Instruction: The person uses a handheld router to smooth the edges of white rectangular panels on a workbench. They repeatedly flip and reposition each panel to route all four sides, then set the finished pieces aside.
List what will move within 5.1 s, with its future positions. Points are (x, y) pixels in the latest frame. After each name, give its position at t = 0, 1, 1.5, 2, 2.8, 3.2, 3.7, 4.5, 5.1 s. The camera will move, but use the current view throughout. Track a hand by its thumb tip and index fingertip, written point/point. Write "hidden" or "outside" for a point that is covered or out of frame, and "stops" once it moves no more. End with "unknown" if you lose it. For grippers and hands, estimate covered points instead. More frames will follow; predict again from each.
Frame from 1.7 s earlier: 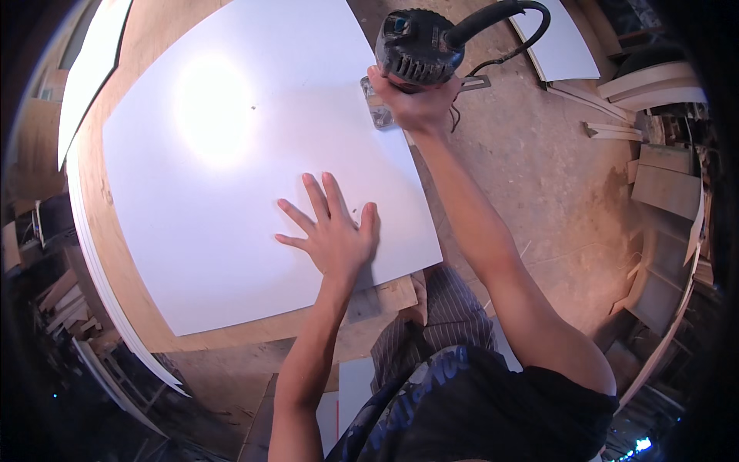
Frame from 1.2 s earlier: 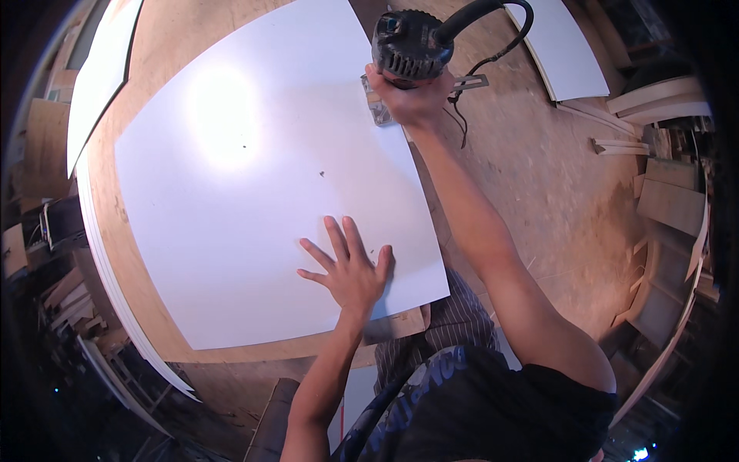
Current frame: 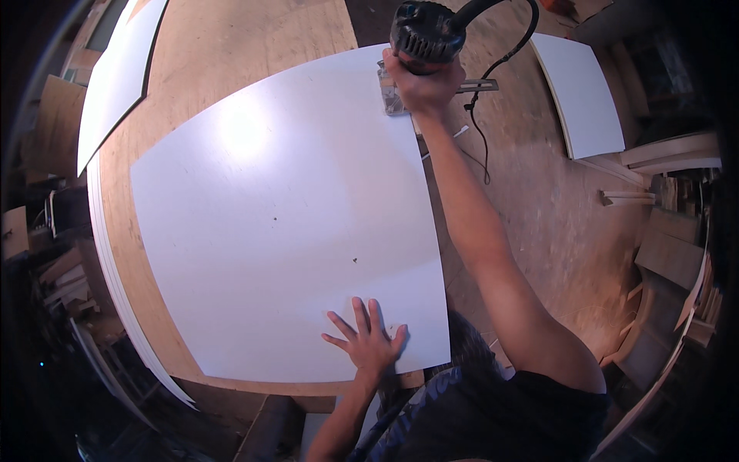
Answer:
black handheld trim router: (421, 51) outside (557, 223) (583, 338) (604, 276) (614, 269) (602, 241) (589, 282) (542, 345)
white rectangular panel: (294, 217) (286, 218) (276, 251) (279, 277) (281, 275) (332, 279) (350, 331) (300, 247) (331, 293)
left hand: (400, 326)/(370, 300) (396, 326)/(366, 303) (422, 316)/(383, 293) (445, 300)/(431, 282) (392, 276)/(398, 251) (414, 333)/(416, 316) (405, 416)/(400, 428) (292, 373)/(272, 382) (440, 318)/(453, 301)
right hand: (386, 55)/(412, 39) outside (559, 209)/(558, 209) (595, 330)/(597, 328) (613, 267)/(610, 263) (617, 258)/(614, 257) (607, 228)/(603, 225) (593, 271)/(592, 268) (536, 344)/(553, 327)

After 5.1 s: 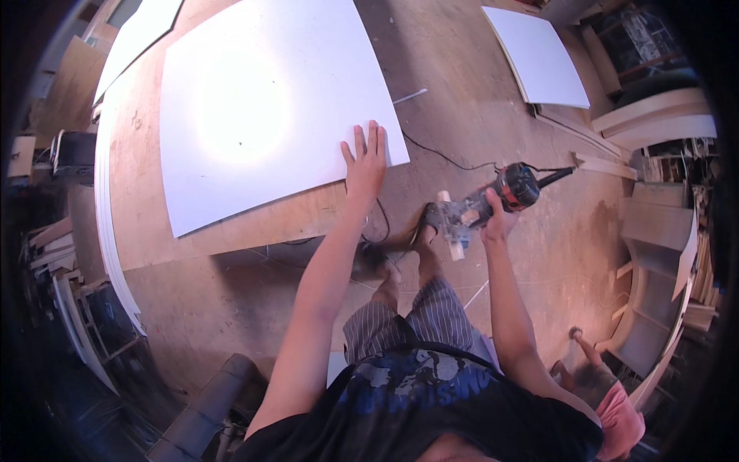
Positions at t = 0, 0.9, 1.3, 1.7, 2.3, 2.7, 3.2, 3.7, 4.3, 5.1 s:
black handheld trim router: (494, 199) (429, 209) (418, 219) (413, 190) (403, 123) (392, 71) (373, 10) outside outside (532, 142)
white rectangular panel: (271, 104) (280, 135) (280, 128) (280, 120) (279, 96) (279, 80) (278, 67) (274, 60) (271, 60) (259, 90)
left hand: (373, 161)/(379, 130) (330, 115)/(309, 96) unknown
right hand: (485, 191)/(502, 178) (394, 213)/(420, 186) (384, 217)/(409, 193) (381, 190)/(405, 165) (376, 132)/(394, 103) (359, 78)/(394, 53) (349, 15)/(368, 3) outside outside (527, 122)/(534, 131)

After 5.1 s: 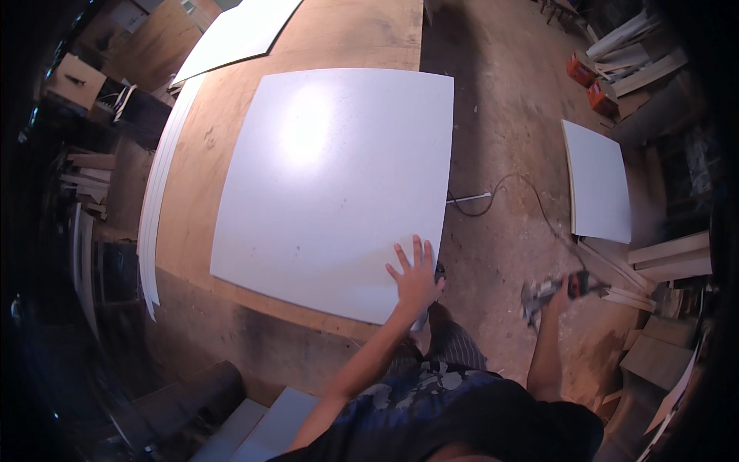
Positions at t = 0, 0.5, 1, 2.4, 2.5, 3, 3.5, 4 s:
black handheld trim router: (559, 290) (558, 377) (582, 360) (574, 301) (568, 308) (538, 355) (480, 340) (462, 327)
white rectangular panel: (335, 182) (320, 197) (328, 193) (352, 251) (344, 238) (348, 216) (348, 232) (342, 211)
left hand: (433, 276)/(418, 242) (417, 282)/(415, 255) (435, 218)/(437, 213) (321, 352)/(293, 356) (301, 337)/(272, 340) (363, 306)/(357, 277) (392, 306)/(396, 293) (387, 224)/(376, 199)
right hand: (561, 272)/(564, 278) (572, 365)/(570, 367) (593, 352)/(591, 354) (576, 290)/(577, 288) (571, 297)/(574, 295) (532, 348)/(545, 342) (459, 337)/(485, 324) (437, 320)/(468, 308)

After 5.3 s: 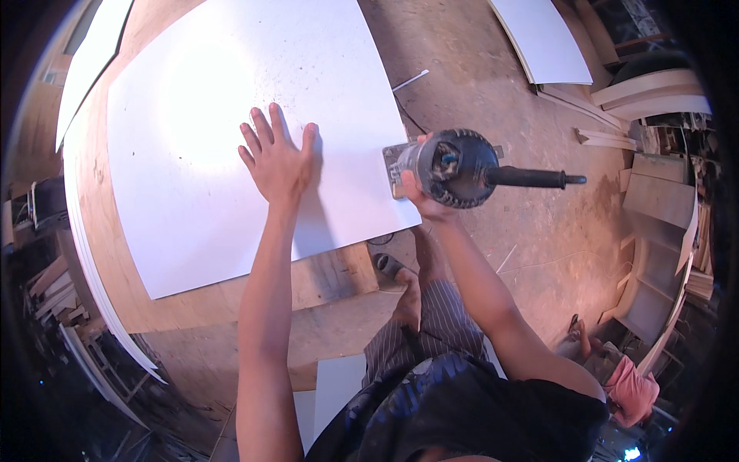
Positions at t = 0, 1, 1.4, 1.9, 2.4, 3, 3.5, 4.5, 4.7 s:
black handheld trim router: (445, 169) (385, 16) outside outside outside outside (455, 53) (603, 205) hidden
white rectangular panel: (252, 133) (245, 115) (243, 108) (239, 101) (235, 94) (233, 97) (223, 123) stops
right hand: (399, 182)/(424, 143) (348, 24)/(369, 6) outside outside outside outside (440, 37)/(452, 36) (583, 202)/(588, 198) (593, 203)/(597, 201)

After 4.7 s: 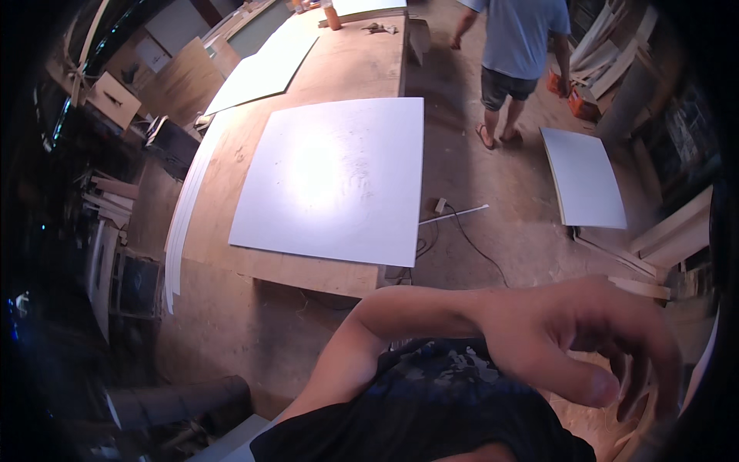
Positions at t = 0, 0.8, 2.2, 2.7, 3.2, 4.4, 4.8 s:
black handheld trim router: hidden hidden (596, 269) (590, 268) (593, 288) (530, 336) (513, 320)
white rectangular panel: (330, 177) (330, 177) (354, 292) (340, 255) (359, 192) (363, 194) (364, 219)
left hand: (600, 402)/(628, 407) (683, 271)/(693, 274) (374, 402)/(361, 413) (320, 374)/(295, 385) (330, 274)/(303, 261) (404, 273)/(416, 254) (390, 237)/(378, 219)
right hand: (567, 302)/(575, 305) (586, 295)/(592, 299) (595, 259)/(598, 257) (587, 259)/(592, 256) (587, 281)/(595, 281) (512, 335)/(527, 328) (491, 322)/(515, 302)

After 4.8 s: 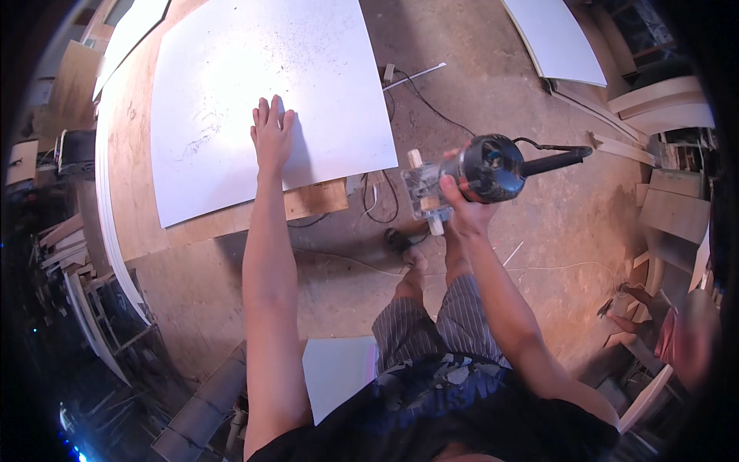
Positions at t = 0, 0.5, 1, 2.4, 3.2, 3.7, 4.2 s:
black handheld trim router: (470, 174) (428, 173) (423, 167) (391, 35) outside outside outside
white rectangular panel: (266, 104) (276, 107) (279, 104) (284, 97) (281, 67) (281, 59) hidden
left hand: (293, 111)/(277, 96) (298, 93)/(274, 83) (300, 92)/(273, 83) (305, 93)/(277, 84) (308, 106)/(279, 93) (310, 114)/(280, 100) unknown
right hand: (438, 180)/(468, 149) (394, 180)/(415, 149) (386, 168)/(405, 139) (365, 41)/(376, 40) outside outside outside

